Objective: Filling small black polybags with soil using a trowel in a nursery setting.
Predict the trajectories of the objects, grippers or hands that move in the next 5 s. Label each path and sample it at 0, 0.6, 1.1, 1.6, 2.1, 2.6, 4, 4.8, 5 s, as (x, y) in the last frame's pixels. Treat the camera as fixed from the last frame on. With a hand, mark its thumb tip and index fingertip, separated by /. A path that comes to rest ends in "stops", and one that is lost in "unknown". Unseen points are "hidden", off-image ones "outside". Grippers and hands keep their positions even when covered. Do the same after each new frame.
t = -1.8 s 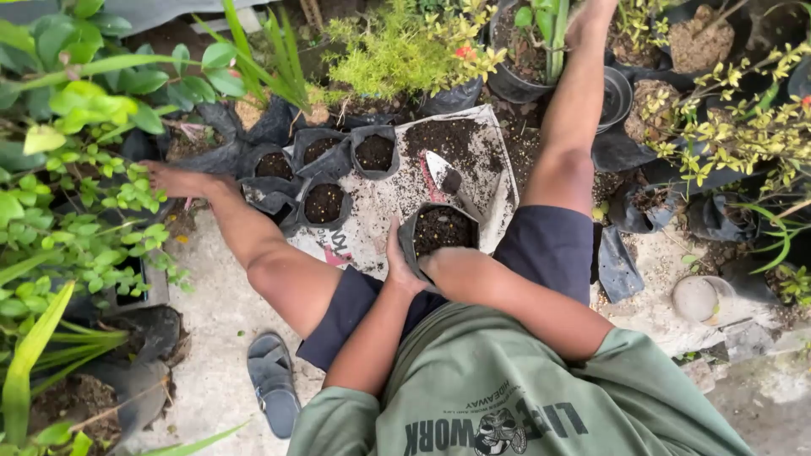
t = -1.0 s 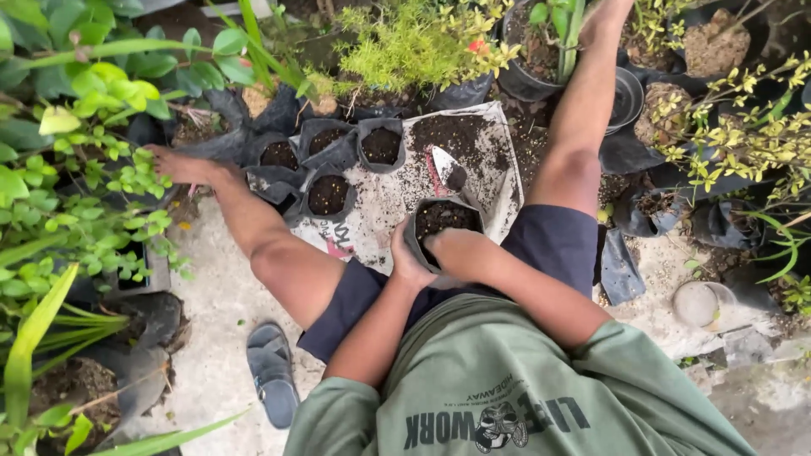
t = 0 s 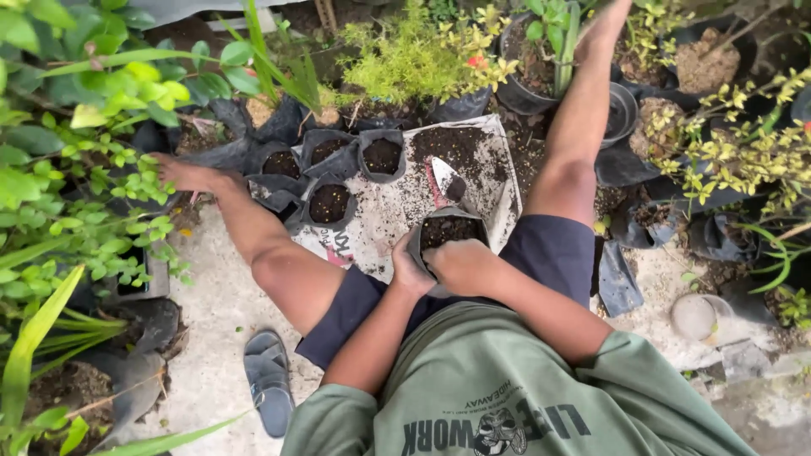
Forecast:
left hand: (415, 224)/(436, 221) (413, 228)/(429, 225) (409, 230)/(429, 226) (408, 225)/(428, 223) (408, 225)/(428, 222) (409, 218)/(429, 218) (414, 220)/(421, 237) (412, 219)/(430, 227) (413, 218)/(430, 224)
right hand: (428, 271)/(456, 277) (437, 263)/(447, 265) (437, 260)/(442, 266) (435, 258)/(440, 263) (432, 258)/(431, 257) (433, 260)/(432, 260) (418, 243)/(430, 259) (436, 253)/(437, 256) (422, 238)/(432, 252)

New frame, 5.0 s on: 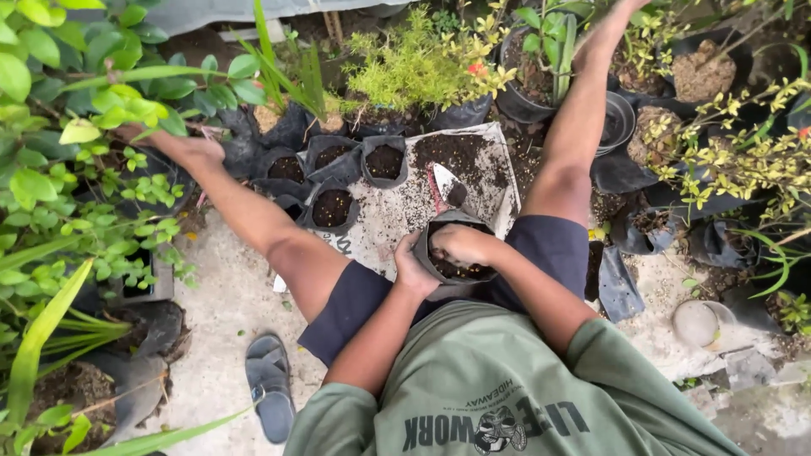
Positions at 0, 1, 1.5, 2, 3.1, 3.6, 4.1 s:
left hand: (420, 220)/(436, 227) (419, 222)/(440, 224) (418, 230)/(439, 232) (420, 225)/(440, 225) (398, 233)/(433, 227) (400, 215)/(442, 219) (404, 218)/(440, 224)
right hand: (428, 241)/(438, 255) (428, 248)/(444, 261) (430, 244)/(438, 256) (429, 239)/(440, 255) (477, 216)/(476, 214) (443, 234)/(444, 228) (439, 276)/(454, 287)

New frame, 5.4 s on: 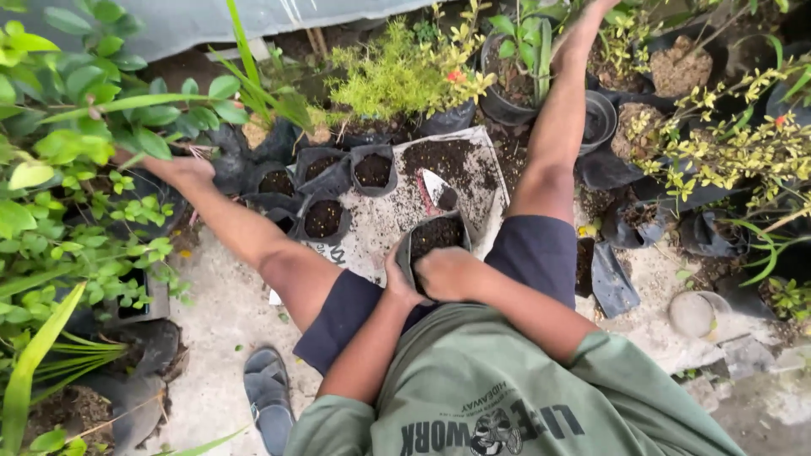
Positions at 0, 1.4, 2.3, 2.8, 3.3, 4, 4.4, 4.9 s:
black polybag filled with soil: (432, 251) (439, 266) (441, 263) (441, 264) (439, 268) (441, 265) (442, 265) (442, 273)
left hand: (400, 233)/(423, 232) (409, 236)/(417, 243) (407, 235)/(428, 235) (409, 237)/(428, 248) (404, 239)/(435, 243) (406, 232)/(441, 235) (406, 233)/(434, 239) (411, 226)/(451, 230)
right hand: (423, 278)/(437, 281) (417, 281)/(421, 279) (414, 277)/(431, 284) (421, 284)/(433, 285) (420, 282)/(433, 293) (415, 283)/(429, 297) (427, 280)/(437, 285) (429, 287)/(433, 285)

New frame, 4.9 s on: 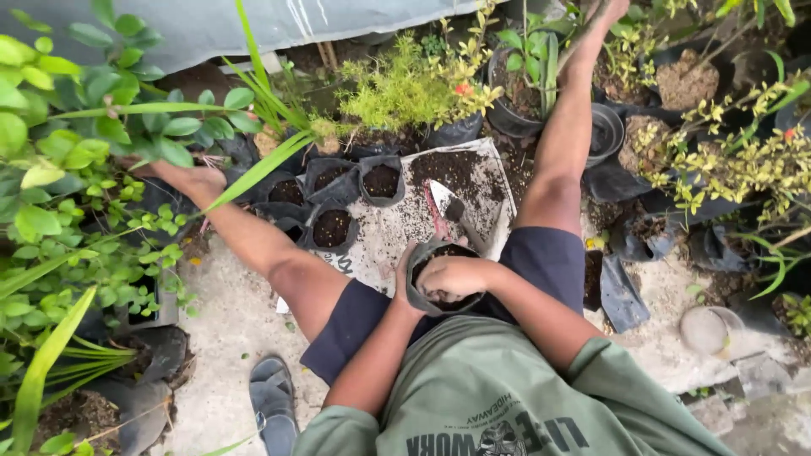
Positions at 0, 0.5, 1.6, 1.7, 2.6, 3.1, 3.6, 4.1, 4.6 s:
black polybag filled with soil: (446, 276) (446, 274) (442, 257) (439, 263) (447, 261) (444, 263) (445, 259) (423, 253) (381, 250)
left hand: (415, 228)/(456, 234) (412, 230)/(452, 231) (399, 240)/(427, 235) (397, 241)/(426, 235) (411, 242)/(424, 249) (403, 243)/(420, 245) (404, 238)/(421, 239) (385, 233)/(407, 232) (365, 230)/(393, 229)
right hand: (433, 290)/(437, 287) (424, 284)/(434, 293) (446, 221)/(449, 218) (445, 247)/(447, 249) (431, 269)/(429, 269) (438, 269)/(437, 266) (439, 277)/(435, 260) (470, 239)/(472, 235) (510, 201)/(516, 186)

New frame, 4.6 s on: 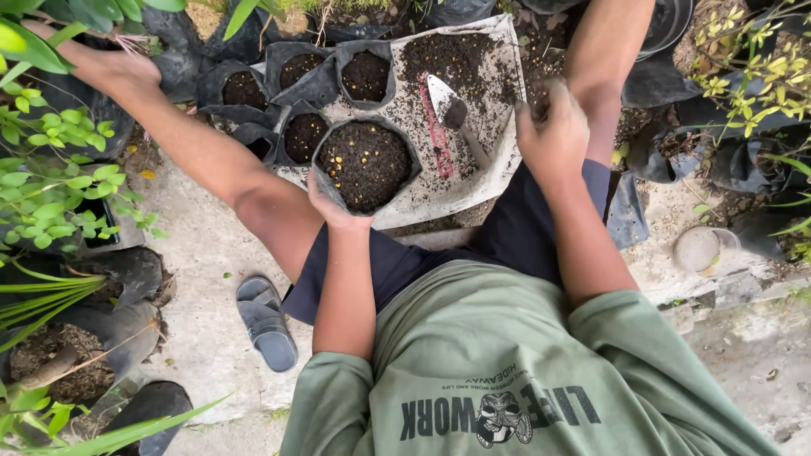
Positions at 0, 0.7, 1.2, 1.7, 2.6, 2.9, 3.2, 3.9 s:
black polybag filled with soil: (365, 166) (405, 190) (421, 174) (425, 186) (434, 184) (438, 189) stops
left hand: (345, 142)/(379, 140) (361, 146)/(406, 139) (366, 142)/(410, 136) (370, 148)/(412, 141) (393, 145)/(435, 142) (390, 153)/(427, 152) (395, 145)/(435, 145) (396, 144)/(435, 144)
right hand: (525, 107)/(536, 87) (437, 149)/(443, 145) (404, 223)/(418, 200) (431, 210)/(427, 210) (426, 208)/(438, 216) (433, 197)/(443, 204) (432, 208)/(448, 219) (436, 200)/(451, 207)

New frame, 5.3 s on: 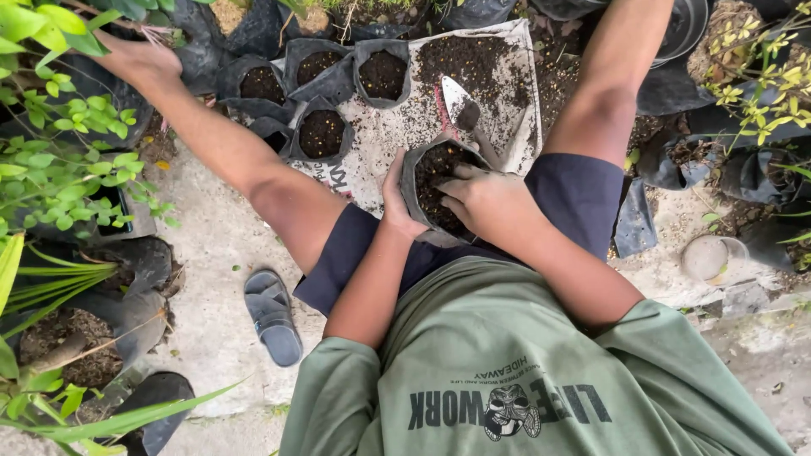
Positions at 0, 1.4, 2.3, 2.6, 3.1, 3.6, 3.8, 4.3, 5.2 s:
black polybag filled with soil: (445, 187) (450, 191) (458, 196) (465, 209) (457, 193) (464, 188) (465, 186) (461, 184) (442, 187)
left hand: (402, 142)/(440, 142) (404, 153)/(435, 152) (415, 162)/(450, 159) (412, 154)/(460, 165) (409, 152)/(460, 141) (421, 147)/(457, 144) (416, 142)/(458, 140) (409, 148)/(451, 147) (392, 145)/(439, 142)
right hand: (445, 199)/(451, 197) (440, 201)/(443, 204) (484, 149)/(488, 150) (466, 158)/(471, 160) (468, 230)/(465, 227) (445, 222)/(450, 225) (440, 227)/(458, 238) (441, 210)/(452, 220) (457, 189)/(471, 203)

